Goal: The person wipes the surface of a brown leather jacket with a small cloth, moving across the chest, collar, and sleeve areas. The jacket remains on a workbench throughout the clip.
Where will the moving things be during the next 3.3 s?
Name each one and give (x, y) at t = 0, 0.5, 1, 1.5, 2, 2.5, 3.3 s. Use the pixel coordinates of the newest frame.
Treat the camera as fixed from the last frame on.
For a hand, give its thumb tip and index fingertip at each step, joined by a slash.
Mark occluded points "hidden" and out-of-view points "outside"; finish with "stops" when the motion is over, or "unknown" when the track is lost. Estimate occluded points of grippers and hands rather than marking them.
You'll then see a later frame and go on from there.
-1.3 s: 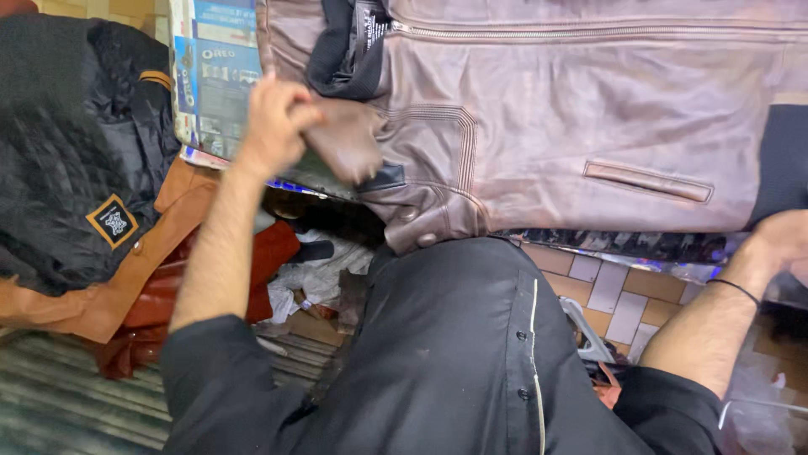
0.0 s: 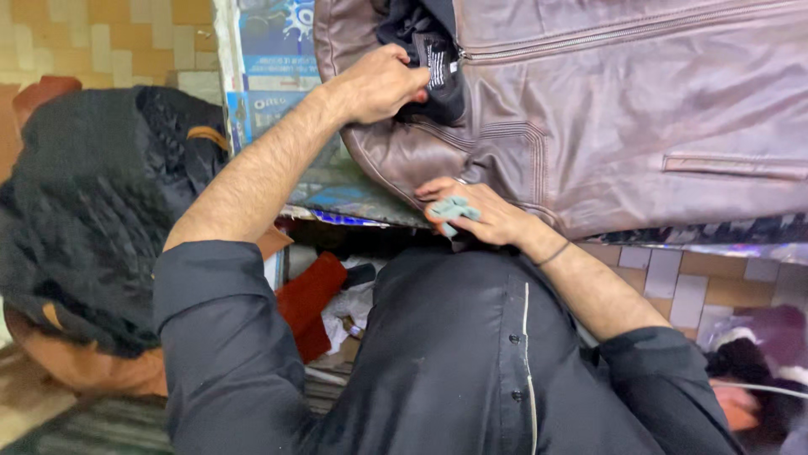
brown leather jacket: (593, 114) (551, 105) (548, 107) (537, 97) (548, 102) (544, 100) (551, 95)
small green and orange cloth: (452, 212) (426, 205) (484, 146) (404, 116) (412, 70) (441, 73) (479, 78)
left hand: (424, 99)/(408, 91) (402, 118)/(398, 93) (393, 68)/(392, 76) (384, 63)/(386, 79) (385, 64)/(387, 75) (386, 61)/(384, 73) (378, 94)/(372, 79)
right hand: (449, 220)/(433, 215) (424, 212)/(408, 194) (483, 143)/(463, 125) (430, 115)/(404, 90) (432, 83)/(401, 55) (454, 85)/(428, 60) (478, 90)/(471, 66)

